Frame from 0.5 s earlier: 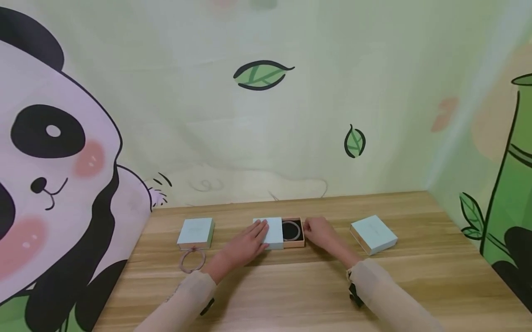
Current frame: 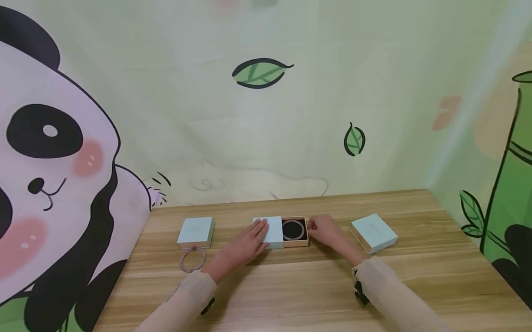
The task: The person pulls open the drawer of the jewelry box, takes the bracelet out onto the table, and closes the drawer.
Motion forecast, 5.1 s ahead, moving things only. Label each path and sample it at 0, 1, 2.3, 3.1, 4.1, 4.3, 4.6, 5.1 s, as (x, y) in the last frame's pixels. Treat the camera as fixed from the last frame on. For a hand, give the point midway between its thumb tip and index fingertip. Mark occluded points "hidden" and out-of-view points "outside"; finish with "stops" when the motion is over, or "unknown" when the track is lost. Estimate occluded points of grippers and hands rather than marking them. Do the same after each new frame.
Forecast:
pale purple bangle bracelet: (293, 230) (293, 230) (291, 228) (288, 232) (280, 256) stops
right hand: (305, 226) (290, 218) (279, 223) (277, 229) (270, 255) stops

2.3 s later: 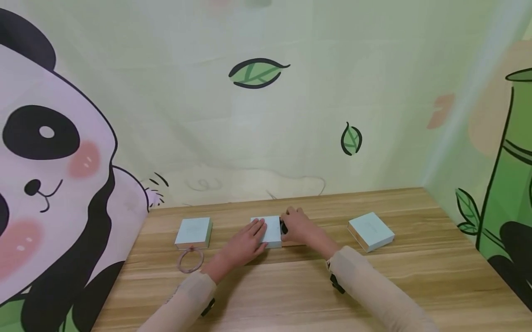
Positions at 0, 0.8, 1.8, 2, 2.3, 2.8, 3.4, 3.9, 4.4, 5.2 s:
pale purple bangle bracelet: (289, 228) (286, 232) (279, 255) stops
right hand: (277, 223) (275, 229) (268, 255) (266, 254) (266, 255) (265, 252) (299, 219) (298, 221) (298, 219) (280, 220)

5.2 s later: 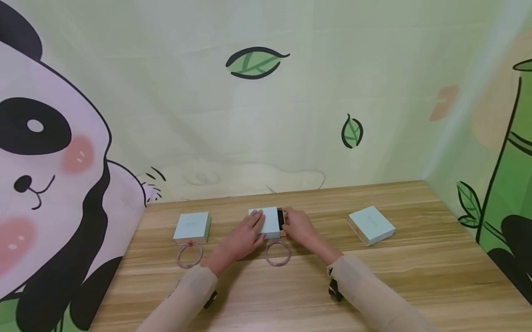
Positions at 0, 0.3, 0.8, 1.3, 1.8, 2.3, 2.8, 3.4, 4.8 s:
pale purple bangle bracelet: (278, 254) (278, 254) (278, 254) (278, 254) (278, 254) (278, 254) (278, 254) (278, 254) (265, 245)
right hand: (280, 215) (278, 219) (275, 220) (275, 220) (275, 220) (281, 217) (288, 222) (289, 225) (290, 226)

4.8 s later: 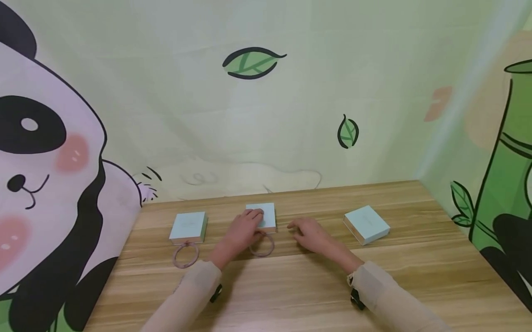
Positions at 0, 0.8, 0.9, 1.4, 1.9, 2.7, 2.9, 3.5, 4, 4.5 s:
left hand: (261, 222) (253, 224) (253, 224) (252, 223) (241, 232) (287, 246) (303, 245) (338, 242) (350, 233) (359, 229)
right hand: (287, 226) (288, 227) (288, 227) (289, 225) (291, 227) (321, 213) (332, 212) (354, 215) (363, 216) (364, 216)

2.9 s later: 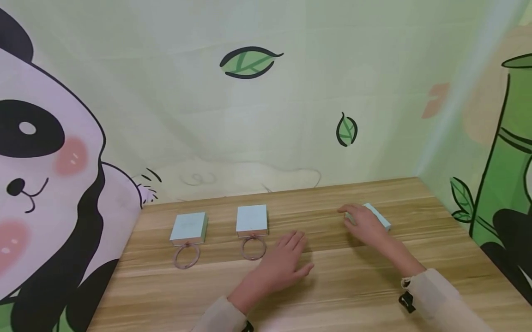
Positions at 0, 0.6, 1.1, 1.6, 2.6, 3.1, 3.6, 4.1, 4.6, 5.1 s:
left hand: (303, 243) (338, 241) (350, 232) (360, 227) (347, 227) (367, 226) (360, 224) (351, 226) (351, 227) (362, 226)
right hand: (332, 211) (354, 214) (363, 214) (364, 214) (366, 216) (365, 216) (369, 215) stops

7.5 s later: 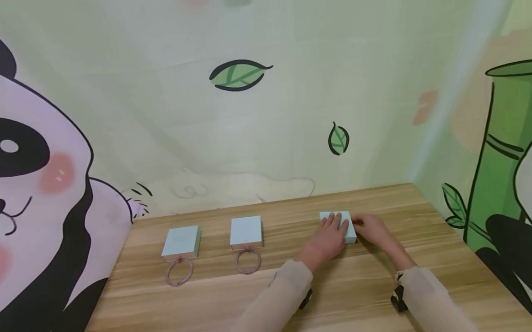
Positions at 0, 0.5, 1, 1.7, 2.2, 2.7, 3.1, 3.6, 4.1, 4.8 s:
right hand: (342, 219) (343, 218) (345, 221) (354, 220) (368, 218) (362, 212) (351, 220) (346, 219) (350, 216) (348, 227)

